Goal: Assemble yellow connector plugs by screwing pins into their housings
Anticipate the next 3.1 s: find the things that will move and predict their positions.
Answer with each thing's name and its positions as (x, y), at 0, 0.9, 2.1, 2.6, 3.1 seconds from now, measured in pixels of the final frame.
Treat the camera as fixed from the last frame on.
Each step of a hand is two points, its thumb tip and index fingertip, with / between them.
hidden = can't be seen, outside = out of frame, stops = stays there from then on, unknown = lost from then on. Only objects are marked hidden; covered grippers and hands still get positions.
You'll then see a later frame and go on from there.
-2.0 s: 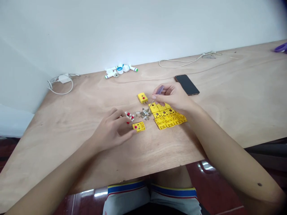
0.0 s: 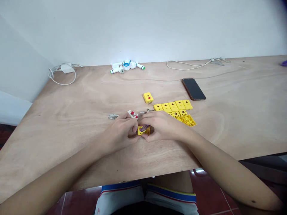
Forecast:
small purple screwdriver: (144, 128) (144, 127) (201, 110) (201, 109) (166, 94)
yellow connector cover plate: (144, 128) (144, 129) (191, 112) (190, 112) hidden
left hand: (137, 133)/(132, 134) (136, 133)/(128, 137) stops
right hand: (144, 134)/(142, 131) (144, 134)/(142, 130) (191, 112)/(193, 113) (191, 108)/(190, 108) (153, 97)/(165, 105)

